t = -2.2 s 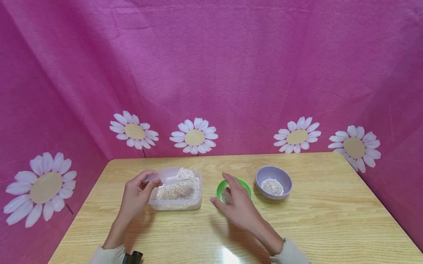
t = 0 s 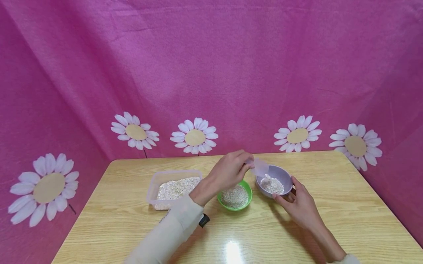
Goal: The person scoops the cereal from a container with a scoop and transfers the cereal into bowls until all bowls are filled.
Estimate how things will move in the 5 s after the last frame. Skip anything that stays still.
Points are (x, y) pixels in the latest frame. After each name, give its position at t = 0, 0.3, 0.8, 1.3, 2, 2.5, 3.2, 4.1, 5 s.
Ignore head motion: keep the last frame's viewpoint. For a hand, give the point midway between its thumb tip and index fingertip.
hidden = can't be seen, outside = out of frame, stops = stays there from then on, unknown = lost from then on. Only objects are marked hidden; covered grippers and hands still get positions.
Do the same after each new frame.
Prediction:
translucent plastic scoop: (258, 167) (257, 167) (245, 168) (214, 168) (173, 175) (162, 180) (171, 186) (183, 189) (171, 179)
left hand: (254, 163) (253, 162) (240, 165) (208, 165) (169, 172) (159, 177) (171, 184) (180, 186) (164, 179)
right hand: (282, 183) (282, 183) (283, 180) (256, 172) (218, 181) (205, 186) (199, 188) (199, 186) (207, 186)

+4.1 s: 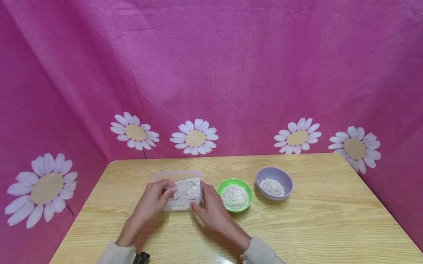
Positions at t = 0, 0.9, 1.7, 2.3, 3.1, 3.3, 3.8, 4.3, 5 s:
translucent plastic scoop: (183, 190) (171, 180) (174, 176) (208, 170) (248, 171) (253, 172) (258, 170) (258, 171) (222, 167)
left hand: (180, 187) (164, 180) (168, 177) (201, 168) (242, 166) (248, 167) (255, 166) (252, 165) (216, 164)
right hand: (200, 188) (207, 187) (228, 183) (256, 179) (283, 183) (282, 185) (282, 184) (282, 185) (274, 177)

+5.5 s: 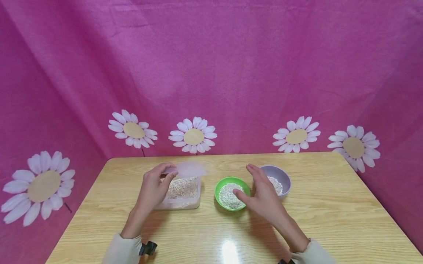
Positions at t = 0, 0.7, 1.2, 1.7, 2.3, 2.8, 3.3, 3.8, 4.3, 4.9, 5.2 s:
translucent plastic scoop: (186, 170) (160, 180) (158, 180) (169, 182) (181, 184) (179, 184) (164, 176) (176, 171) (208, 167) (241, 169) (251, 171)
left hand: (181, 168) (157, 177) (158, 176) (168, 177) (178, 182) (175, 180) (158, 174) (168, 170) (201, 165) (235, 164) (247, 167)
right hand: (242, 175) (208, 185) (198, 188) (197, 186) (198, 185) (198, 184) (208, 180) (231, 177) (255, 174) (281, 179) (282, 182)

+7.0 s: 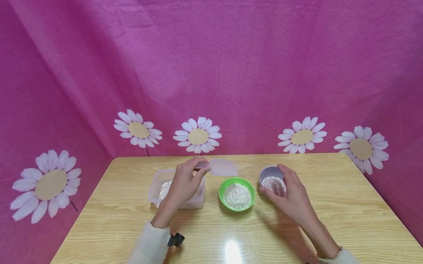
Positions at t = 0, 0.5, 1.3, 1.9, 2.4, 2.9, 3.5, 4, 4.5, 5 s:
translucent plastic scoop: (220, 168) (183, 171) (159, 180) (165, 182) (183, 183) (187, 181) (180, 179) (168, 178) (176, 174) (203, 171)
left hand: (213, 165) (178, 170) (156, 175) (165, 177) (178, 179) (184, 178) (175, 175) (164, 176) (171, 173) (198, 169)
right hand: (270, 174) (235, 179) (204, 187) (201, 186) (202, 185) (202, 185) (203, 183) (206, 182) (219, 181) (243, 178)

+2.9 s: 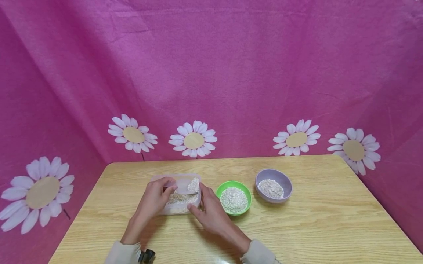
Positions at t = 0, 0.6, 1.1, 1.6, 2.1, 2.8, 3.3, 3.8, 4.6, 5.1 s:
translucent plastic scoop: (183, 186) (177, 184) (164, 183) (172, 179) (199, 175) (240, 175) (254, 176) (259, 169) (230, 172) (184, 176)
left hand: (180, 182) (171, 179) (159, 181) (166, 178) (194, 173) (233, 170) (250, 170) (255, 165) (223, 167) (179, 174)
right hand: (198, 189) (200, 187) (202, 186) (216, 185) (240, 181) (272, 181) (282, 186) (282, 186) (281, 181) (253, 177)

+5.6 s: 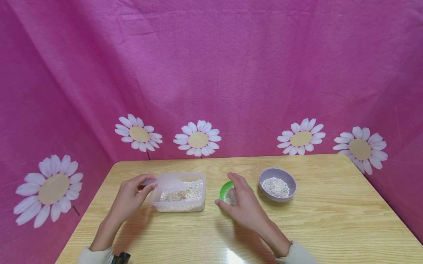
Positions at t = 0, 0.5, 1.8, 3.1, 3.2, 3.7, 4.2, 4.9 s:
translucent plastic scoop: (166, 183) (160, 191) (184, 196) (171, 183) (175, 182) (205, 176) (235, 172) (260, 175)
left hand: (162, 180) (157, 184) (183, 192) (166, 182) (169, 181) (198, 173) (227, 169) (256, 170)
right hand: (225, 184) (203, 193) (202, 190) (210, 189) (213, 188) (238, 183) (267, 180) (285, 185)

